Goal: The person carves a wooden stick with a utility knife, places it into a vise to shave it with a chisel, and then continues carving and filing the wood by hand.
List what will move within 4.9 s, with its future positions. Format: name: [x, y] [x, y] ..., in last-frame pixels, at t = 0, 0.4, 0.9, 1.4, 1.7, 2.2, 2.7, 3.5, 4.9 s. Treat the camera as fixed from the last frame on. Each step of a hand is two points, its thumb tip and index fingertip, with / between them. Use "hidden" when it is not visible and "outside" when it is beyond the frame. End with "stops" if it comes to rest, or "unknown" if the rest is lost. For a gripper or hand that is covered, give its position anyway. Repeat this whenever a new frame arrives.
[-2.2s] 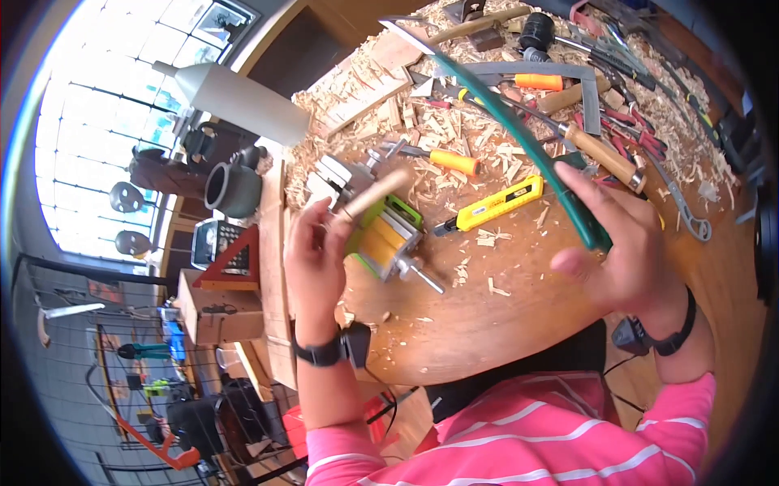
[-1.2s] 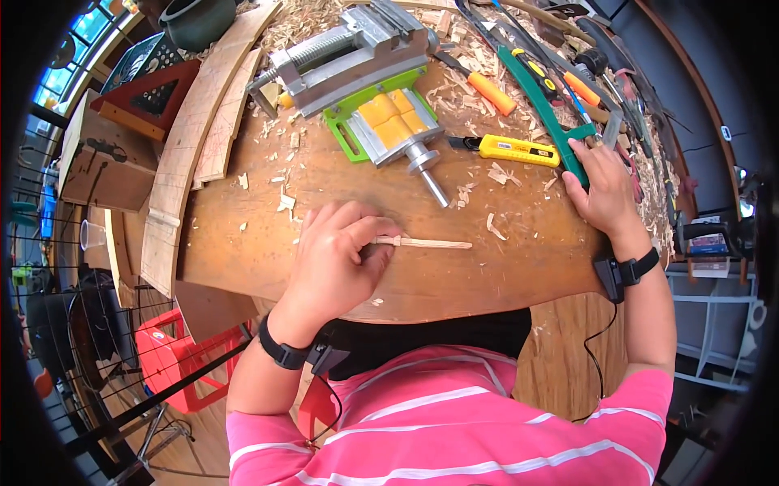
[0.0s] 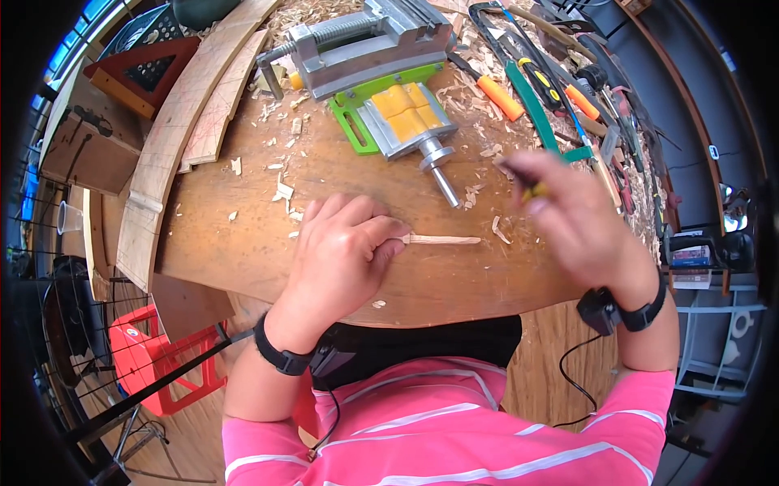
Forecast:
small wooden stick: [428, 239] [419, 238] [413, 238] [412, 239] [411, 238] [406, 239] [417, 238] [409, 238] [420, 240]
yellow utility knife: [533, 191] [561, 249] [556, 254] [557, 263] [555, 273] [560, 259] [558, 266] [561, 255] [556, 269]
right hand: [530, 196]/[509, 168] [459, 253]/[448, 244] [453, 254]/[441, 242] [452, 258]/[441, 245] [446, 262]/[443, 256] [443, 260]/[435, 252] [457, 255]/[445, 242] [447, 260]/[443, 256] [460, 260]/[453, 249]

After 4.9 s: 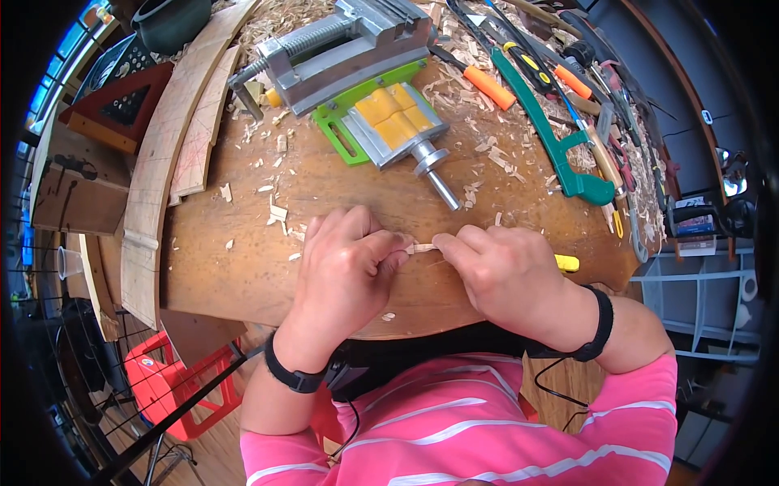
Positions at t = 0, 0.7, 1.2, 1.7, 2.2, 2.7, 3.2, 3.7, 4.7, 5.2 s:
yellow utility knife: [564, 262] [569, 261] [558, 259] [558, 278] [574, 270] [565, 261] [626, 251] [505, 164] stops
orange-handled chisel: [471, 73] [471, 73] [471, 73] [471, 73] [471, 73] [471, 73] [471, 73] [475, 75] [555, 66] [614, 150]
right hand: [466, 264]/[458, 254] [469, 267]/[464, 259] [454, 272]/[455, 268] [466, 271]/[451, 248] [475, 268]/[473, 260] [464, 270]/[469, 265] [517, 224]/[503, 202] [501, 131]/[514, 113] [549, 54]/[534, 46] [557, 155]/[516, 156]

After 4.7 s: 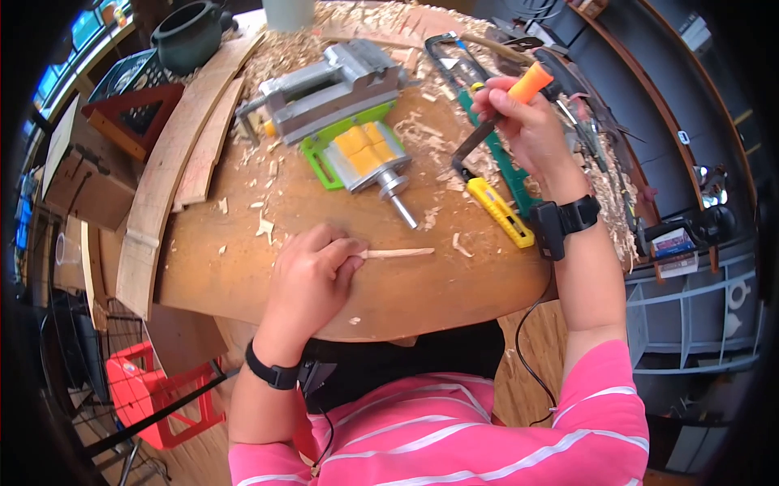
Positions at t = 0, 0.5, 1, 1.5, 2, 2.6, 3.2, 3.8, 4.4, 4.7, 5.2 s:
small wooden stick: [387, 254] [384, 253] [370, 254] [377, 253] [375, 253] [376, 251] [366, 252] [361, 254] [367, 254] [370, 254] [364, 252]
orange-handled chisel: [509, 102] [537, 163] [460, 217] [449, 175] [432, 212] [436, 217] [416, 219] [407, 222] [387, 220] [436, 230] [402, 218]
left hand: [358, 259]/[359, 250] [354, 260]/[358, 249] [348, 261]/[354, 253] [348, 262]/[352, 255] [345, 261]/[350, 256] [345, 263]/[352, 254] [344, 264]/[349, 258] stops
right hand: [495, 91]/[485, 86] [474, 168]/[450, 175] [386, 256]/[387, 245] [414, 192]/[366, 195] [370, 219]/[361, 237] [380, 214]/[365, 243] [358, 215]/[344, 245] [353, 218]/[339, 249] [318, 228]/[325, 242] [389, 214]/[369, 244] [341, 217]/[342, 241]

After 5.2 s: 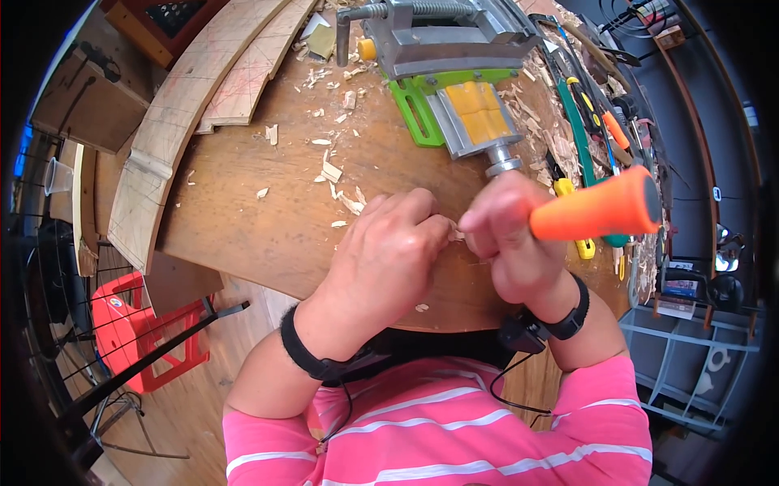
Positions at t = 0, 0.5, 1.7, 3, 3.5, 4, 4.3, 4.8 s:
orange-handled chisel: [544, 221] [586, 218] [534, 206] [583, 244] [568, 256] [545, 241] [574, 237] [589, 243]
right hand: [510, 211]/[467, 227] [572, 191]/[523, 224] [498, 192]/[465, 219] [563, 223]/[510, 242] [537, 240]/[503, 243] [513, 225]/[475, 236] [560, 207]/[513, 232] [572, 223]/[527, 237]

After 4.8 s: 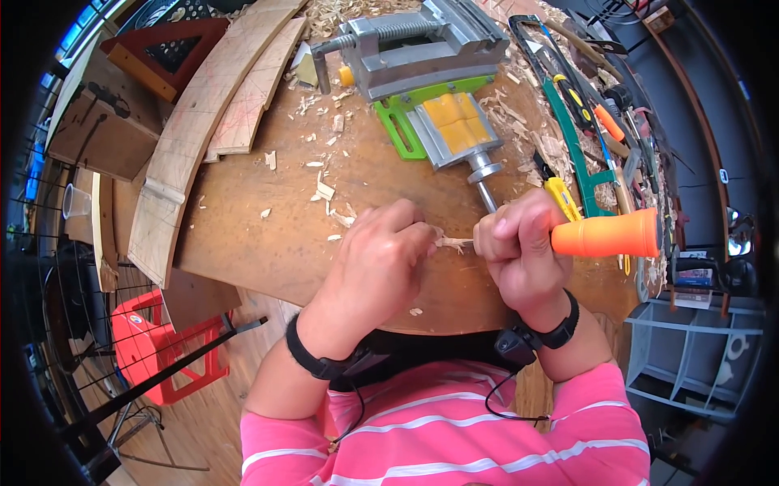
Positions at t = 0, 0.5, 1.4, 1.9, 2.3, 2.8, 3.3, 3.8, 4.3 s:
small wooden stick: [453, 242] [449, 243] [453, 242] [446, 243] [457, 244] [471, 245] [475, 268] [462, 288] [449, 276]
orange-handled chisel: [562, 238] [539, 232] [559, 243] [525, 241] [564, 218] [624, 289] [606, 291] [607, 271] [584, 281]
left hand: [423, 247]/[432, 238] [419, 247]/[427, 243] [419, 246]/[429, 240] [418, 248]/[427, 242] [425, 244]/[434, 239] [431, 243]/[443, 232] [453, 264]/[437, 250] [431, 272]/[421, 253] [415, 271]/[420, 253]
right hand: [542, 219]/[501, 238] [505, 217]/[472, 241] [538, 230]/[498, 242] [466, 225]/[458, 234] [545, 187]/[507, 218] [633, 286]/[566, 270] [606, 298]/[546, 280] [569, 270]/[559, 245] [586, 280]/[565, 240]

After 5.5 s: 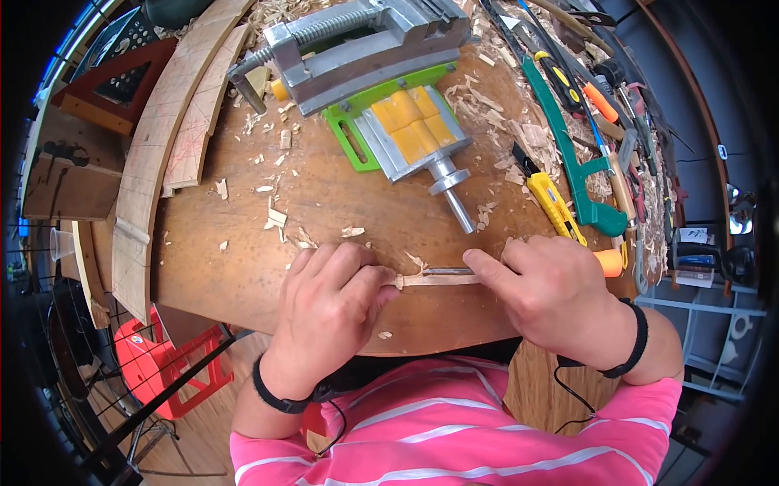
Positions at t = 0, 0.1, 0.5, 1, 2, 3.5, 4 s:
small wooden stick: [426, 281] [425, 281] [424, 280] [425, 281] [429, 284] [421, 296] [415, 307]
orange-handled chisel: [523, 269] [522, 270] [520, 268] [521, 262] [523, 274] [512, 271] [513, 298]
left hand: [389, 293]/[384, 281] [389, 293]/[383, 280] [388, 292]/[383, 279] [388, 291]/[382, 281] [389, 295]/[387, 280] [382, 308]/[381, 293] [388, 317]/[387, 302]
right hand: [508, 289]/[482, 259] [503, 292]/[478, 265] [502, 288]/[471, 262] [499, 283]/[478, 262] [493, 289]/[478, 268] [480, 294]/[466, 265] [472, 319]/[460, 295]

